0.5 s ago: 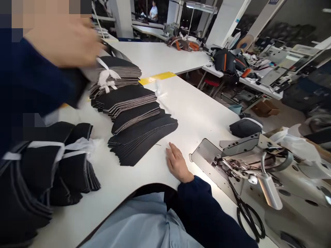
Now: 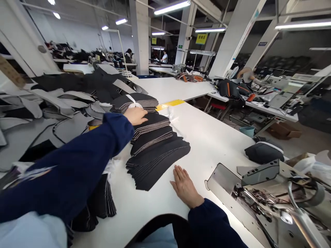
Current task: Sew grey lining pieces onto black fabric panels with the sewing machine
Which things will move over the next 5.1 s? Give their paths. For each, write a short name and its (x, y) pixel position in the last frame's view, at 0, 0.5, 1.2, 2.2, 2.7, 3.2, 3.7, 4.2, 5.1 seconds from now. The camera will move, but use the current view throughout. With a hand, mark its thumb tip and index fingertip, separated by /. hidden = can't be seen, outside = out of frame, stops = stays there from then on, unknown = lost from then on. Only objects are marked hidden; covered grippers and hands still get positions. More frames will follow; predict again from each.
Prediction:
long curved black fabric panel: (161, 165) (161, 165) (160, 163) (181, 215) (194, 208) (190, 206) (188, 211) (187, 211) (196, 214)
wide grey lining piece: hidden (158, 117) (159, 116) (188, 155) (207, 181) (212, 181) (213, 178) stops
left hand: (151, 120)/(147, 117) (155, 121)/(151, 120) (154, 121)/(155, 116) unknown
right hand: (171, 179)/(171, 169) outside/(210, 232) (170, 169)/(170, 159) (184, 219)/(186, 207) (204, 211)/(203, 198) (200, 201)/(202, 189) (203, 201)/(200, 195) (202, 202)/(199, 195) (208, 211)/(206, 198)

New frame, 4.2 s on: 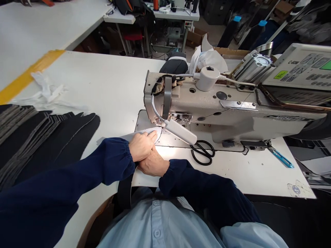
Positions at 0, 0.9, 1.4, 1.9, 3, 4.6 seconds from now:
long curved black fabric panel: (126, 185) (134, 179) (136, 182) (149, 170) (156, 148) (155, 146)
wide grey lining piece: (132, 138) (133, 135) (133, 138) (132, 135) (144, 131) (145, 117)
left hand: (148, 145)/(156, 137) (146, 145)/(156, 138) (142, 145)/(153, 138) (151, 136)/(154, 130) (136, 149)/(148, 144) (151, 141)/(157, 145)
right hand: (137, 163)/(136, 157) (140, 169)/(137, 158) (144, 172)/(142, 161) (150, 179)/(149, 159) (155, 166)/(151, 159) (148, 161)/(146, 153)

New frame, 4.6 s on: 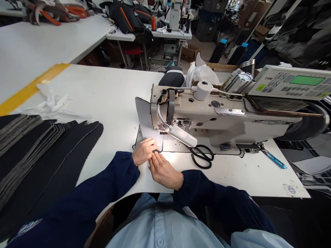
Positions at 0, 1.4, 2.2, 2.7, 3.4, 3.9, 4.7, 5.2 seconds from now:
long curved black fabric panel: (157, 152) (153, 138) (143, 148) (135, 165) (134, 163) (132, 167) (128, 174) (135, 172)
wide grey lining piece: (147, 124) (144, 108) (132, 165) (124, 189) (118, 189) (118, 190) (117, 192) (123, 191)
narrow grey lining piece: hidden hidden hidden outside (24, 147) (143, 165) (144, 170) (149, 171)
left hand: (153, 147)/(158, 151) (154, 129)/(160, 127) (136, 155)/(133, 159) outside (16, 156)/(13, 157) (135, 156)/(144, 149) (150, 149)/(156, 144) (154, 148)/(159, 143)
right hand: (150, 166)/(148, 159) (149, 153)/(148, 143) (144, 164)/(133, 162) (152, 166)/(143, 169) (155, 169)/(138, 166) unknown

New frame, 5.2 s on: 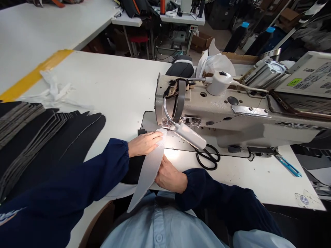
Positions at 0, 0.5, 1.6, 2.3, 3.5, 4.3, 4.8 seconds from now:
long curved black fabric panel: (136, 167) (129, 178) (142, 140) (146, 129) (144, 114) (139, 111) (135, 113)
wide grey lining piece: (123, 186) (110, 197) (128, 175) hidden hidden hidden hidden
narrow grey lining piece: (150, 167) (152, 166) (157, 147) (159, 136) (152, 105) (145, 95) (140, 102)
left hand: (157, 144)/(162, 139) (147, 154)/(159, 153) (149, 155)/(160, 151) unknown
right hand: (152, 170)/(148, 167) (152, 176)/(148, 177) (153, 176)/(152, 177) (154, 164)/(154, 166) (148, 158)/(150, 149) (155, 145)/(154, 141) (150, 147)/(154, 136)

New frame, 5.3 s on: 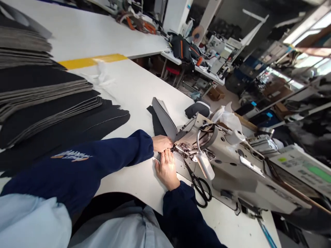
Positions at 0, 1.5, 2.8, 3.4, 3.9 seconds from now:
long curved black fabric panel: hidden (81, 147) (110, 189) (127, 183) (127, 176)
left hand: (168, 147)/(168, 148) outside unknown
right hand: (156, 160)/(161, 151) (97, 165)/(97, 151) (114, 197)/(120, 175) (129, 185)/(130, 170) (137, 170)/(141, 157)

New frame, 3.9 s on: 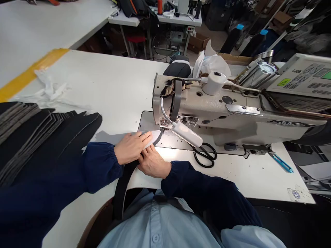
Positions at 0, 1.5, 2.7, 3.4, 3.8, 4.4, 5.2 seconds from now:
long curved black fabric panel: (126, 176) (127, 181) (152, 170) (156, 158) (158, 150) (160, 155) (159, 143)
wide grey lining piece: (132, 141) (132, 138) (137, 135) (143, 129) (148, 127) (150, 126) (149, 113)
left hand: (139, 146)/(153, 138) (152, 144)/(156, 142) (152, 138)/(157, 134) (141, 145)/(150, 141) (145, 152)/(152, 149) (149, 153)/(158, 150) (156, 139)/(159, 142)
right hand: (136, 164)/(134, 152) (140, 164)/(137, 155) (156, 171)/(154, 155) (156, 173)/(154, 152) (159, 167)/(154, 159) (153, 176)/(149, 170) (148, 159)/(148, 148)

